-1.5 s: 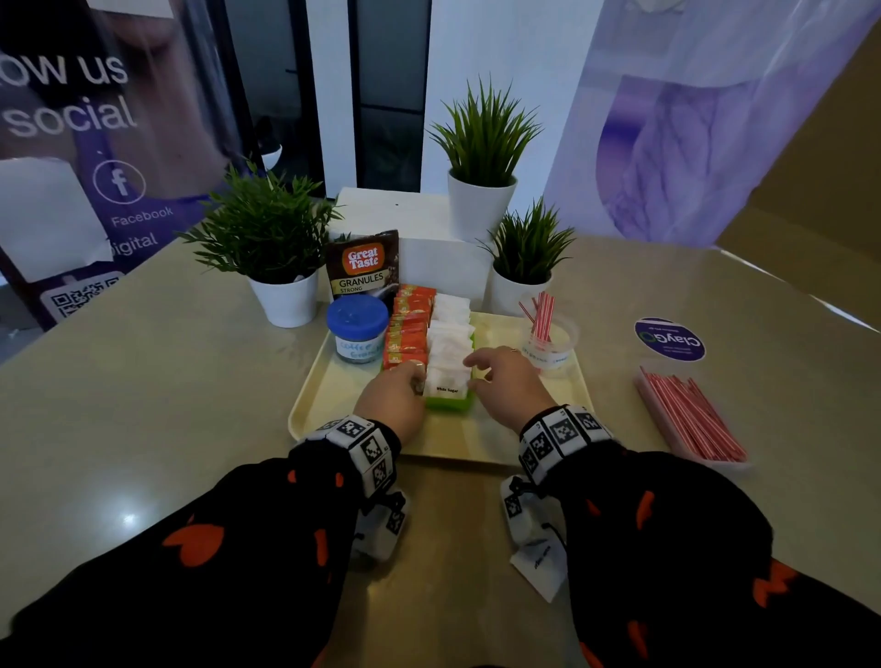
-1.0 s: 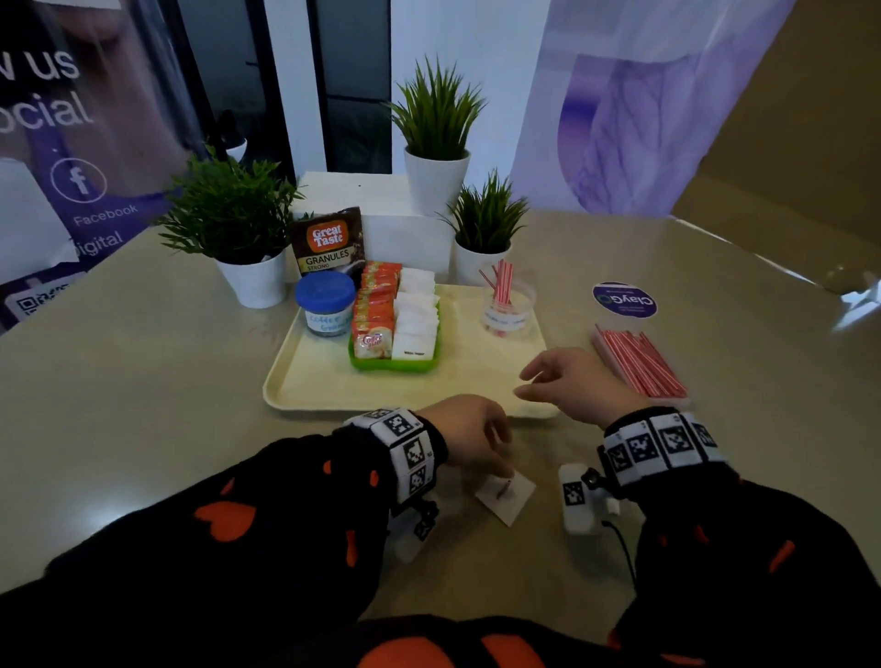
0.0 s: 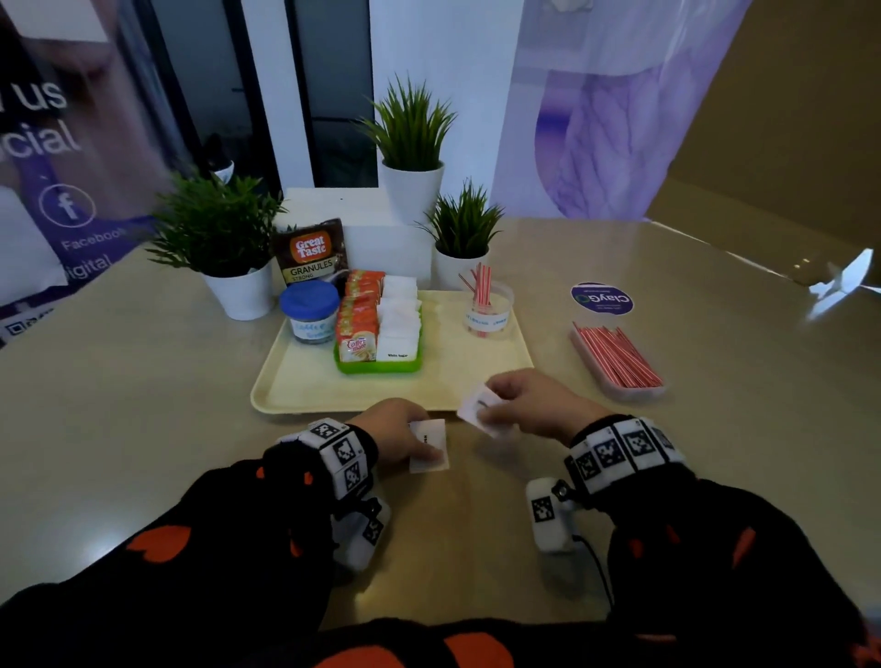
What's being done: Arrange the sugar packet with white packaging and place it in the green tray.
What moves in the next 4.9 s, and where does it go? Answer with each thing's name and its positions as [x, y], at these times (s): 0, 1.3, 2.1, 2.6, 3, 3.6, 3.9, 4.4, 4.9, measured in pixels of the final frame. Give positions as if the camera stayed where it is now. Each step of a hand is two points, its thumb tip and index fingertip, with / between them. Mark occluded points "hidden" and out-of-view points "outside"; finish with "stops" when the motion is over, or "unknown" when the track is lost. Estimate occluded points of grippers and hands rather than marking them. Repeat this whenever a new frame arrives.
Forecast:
white sugar packet: [428, 445] [383, 406] [389, 339] [391, 344] [401, 339] stops
white sugar packet: [485, 410] [395, 347] hidden hidden hidden hidden hidden hidden hidden
left hand: [444, 452]/[427, 441] [381, 387]/[390, 399] [378, 396]/[386, 406] [385, 401]/[384, 406] [390, 342]/[392, 315] [392, 355]/[395, 316] [398, 359]/[392, 307] [401, 361]/[390, 301] [402, 365]/[392, 314]
right hand: [484, 422]/[487, 417] [409, 336]/[416, 348] [403, 340]/[407, 337] [409, 354]/[418, 330] [417, 316]/[406, 312] [400, 319]/[386, 323] [428, 307]/[421, 295] [420, 301]/[417, 302] [423, 302]/[416, 296]

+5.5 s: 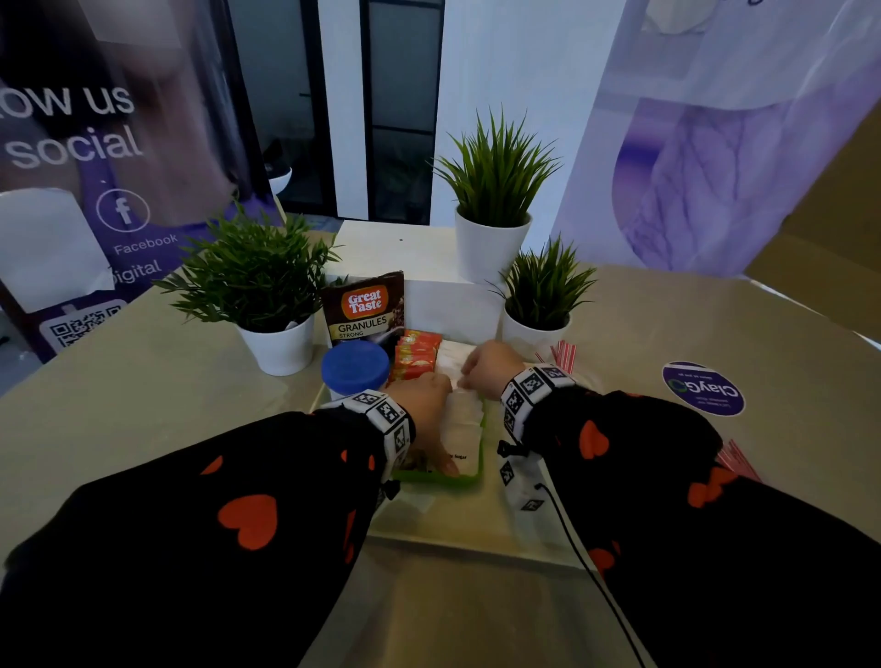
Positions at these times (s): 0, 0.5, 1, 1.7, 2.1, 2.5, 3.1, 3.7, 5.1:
left hand: [454, 473]/[445, 401] [451, 477]/[451, 368] [451, 473]/[448, 357] [451, 472]/[455, 368] [451, 474]/[453, 371] [450, 476]/[453, 371] [466, 464]/[453, 384] [466, 464]/[453, 388] [465, 465]/[452, 393]
right hand: [459, 383]/[466, 379] [461, 371]/[464, 363] [476, 379]/[467, 380] [486, 370]/[476, 373] [466, 369]/[472, 362] [464, 365]/[464, 363] [468, 355]/[460, 347] [450, 381]/[464, 377] [471, 396]/[478, 386]

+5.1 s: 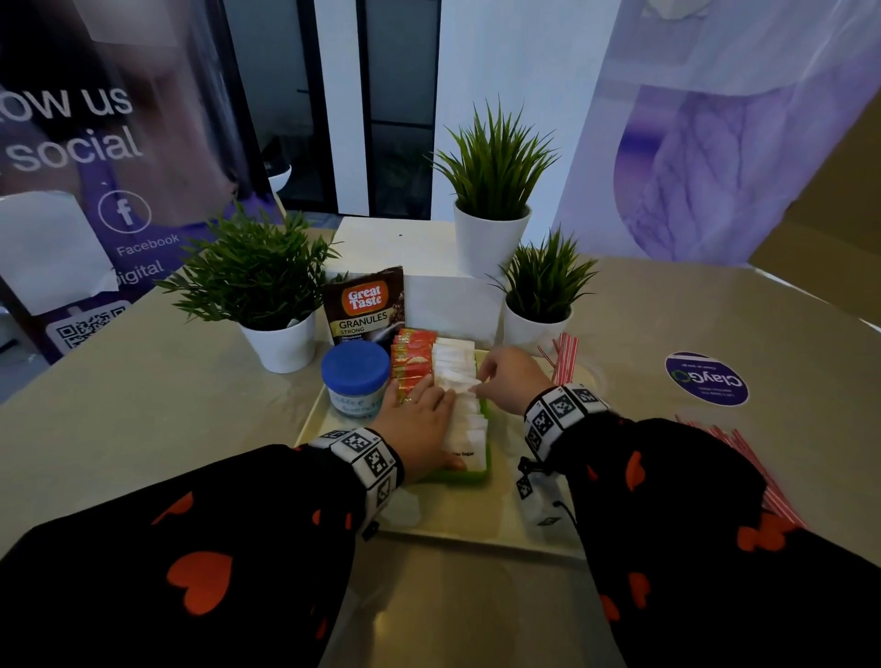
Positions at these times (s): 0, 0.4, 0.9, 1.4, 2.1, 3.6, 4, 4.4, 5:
left hand: [468, 459]/[454, 387] [466, 457]/[454, 386] [465, 457]/[444, 389] [459, 459]/[461, 393] [466, 458]/[471, 413] [469, 448]/[476, 409] [466, 449]/[473, 419] [462, 448]/[470, 423] [463, 453]/[470, 407]
right hand: [473, 390]/[480, 380] [461, 379]/[461, 373] [467, 395]/[473, 394] [470, 408]/[472, 405] [465, 396]/[470, 394] [476, 418]/[481, 426] [480, 423]/[478, 420] [473, 427]/[470, 407] [461, 395]/[463, 378]

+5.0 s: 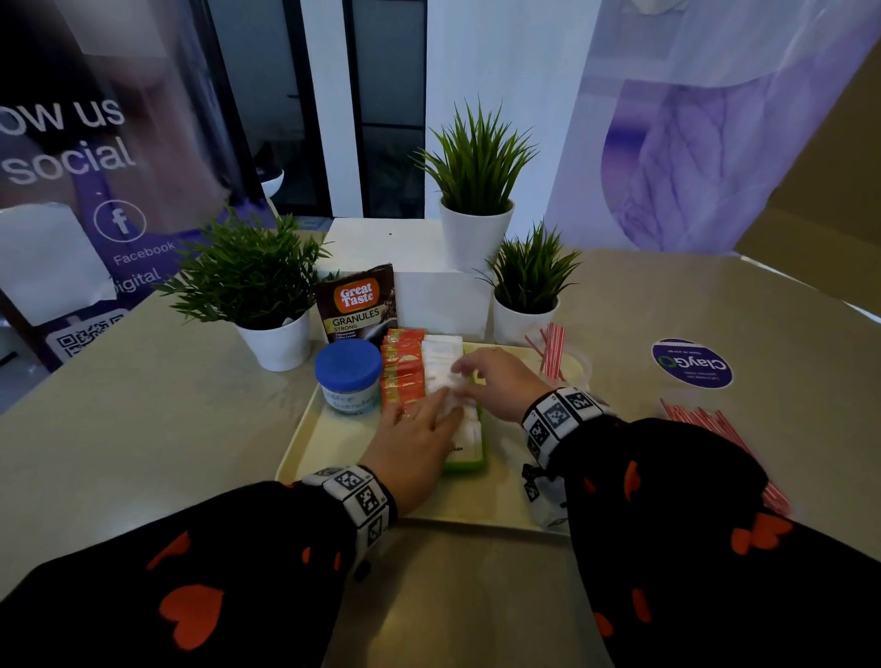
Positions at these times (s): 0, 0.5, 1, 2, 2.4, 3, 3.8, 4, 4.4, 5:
left hand: [455, 440]/[460, 397] [457, 437]/[450, 385] [464, 443]/[452, 386] [452, 463]/[395, 386] [448, 471]/[400, 390] [448, 466]/[437, 396] [427, 432]/[418, 382] [430, 435]/[442, 400] stops
right hand: [453, 385]/[454, 369] [453, 355]/[437, 335] [459, 350]/[454, 354] [443, 387]/[444, 382] [449, 384]/[445, 385] [454, 380]/[454, 382] [430, 401]/[453, 358] [466, 344]/[454, 336] [458, 346]/[470, 347] [463, 355]/[471, 350]

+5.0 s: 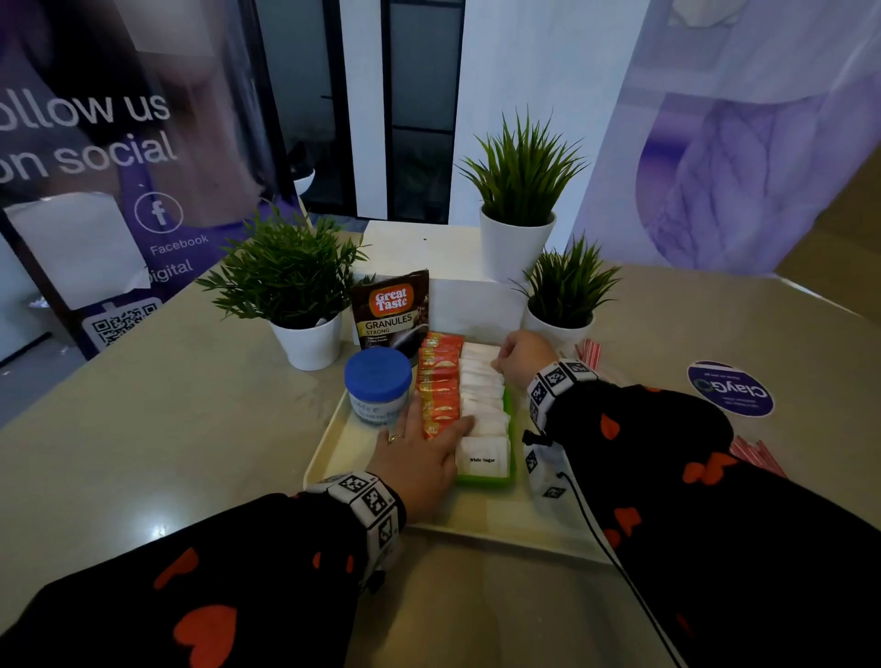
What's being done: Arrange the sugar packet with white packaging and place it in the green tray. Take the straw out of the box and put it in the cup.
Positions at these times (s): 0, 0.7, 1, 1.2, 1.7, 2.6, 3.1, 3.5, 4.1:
green tray of sachets: [464, 412] [463, 413] [464, 414] [476, 414] [489, 412] stops
clear plastic box of red straws: [756, 459] [756, 459] [756, 459] [756, 459] [756, 459] [793, 507] [776, 521] [781, 598] [628, 655]
left hand: [458, 448]/[469, 414] [466, 457]/[447, 402] [443, 446]/[432, 423] [429, 442]/[441, 424] [454, 442]/[454, 416] [762, 530]/[757, 485] [760, 548]/[739, 547] [741, 626]/[721, 611] [541, 576]/[568, 593]
right hand: [492, 365]/[501, 360] [514, 430]/[505, 427] [520, 465]/[519, 452] [525, 467]/[517, 463] [547, 454]/[542, 449] [857, 540]/[845, 514] [809, 568]/[801, 562] [784, 592]/[808, 604] [703, 610]/[714, 605]

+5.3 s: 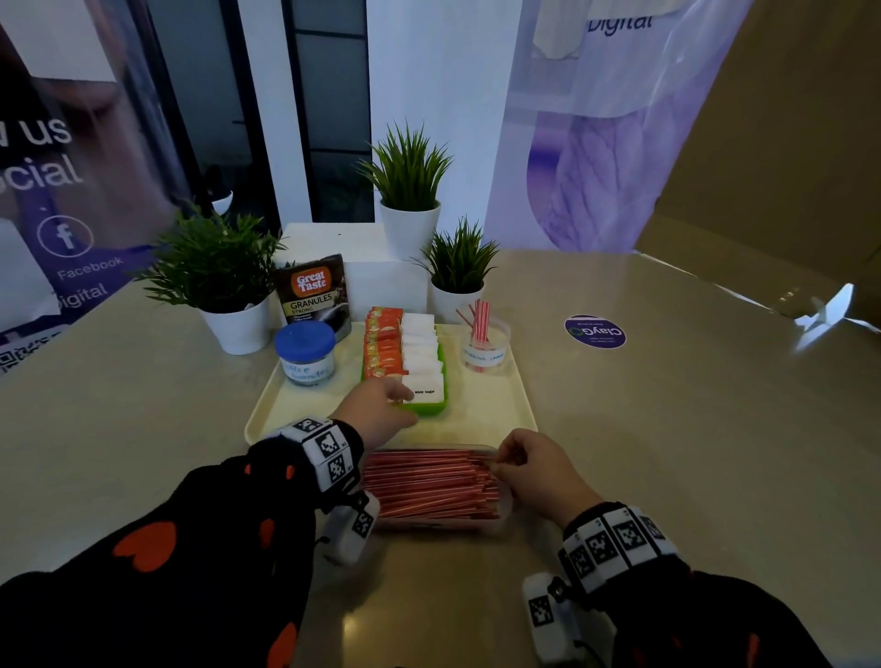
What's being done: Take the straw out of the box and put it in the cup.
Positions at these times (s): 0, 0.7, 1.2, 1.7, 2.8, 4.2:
small bunch of red straws: hidden hidden hidden hidden [427, 429] [480, 322]
left hand: [417, 412]/[412, 392] [394, 386]/[417, 354] [396, 383]/[400, 372] [402, 377]/[402, 363] [441, 428]/[435, 438] [476, 311]/[471, 304]
right hand: [497, 468]/[500, 464] [432, 510]/[437, 484] [434, 508]/[437, 490] [439, 507]/[441, 491] [459, 482]/[464, 454] [479, 455]/[465, 448]

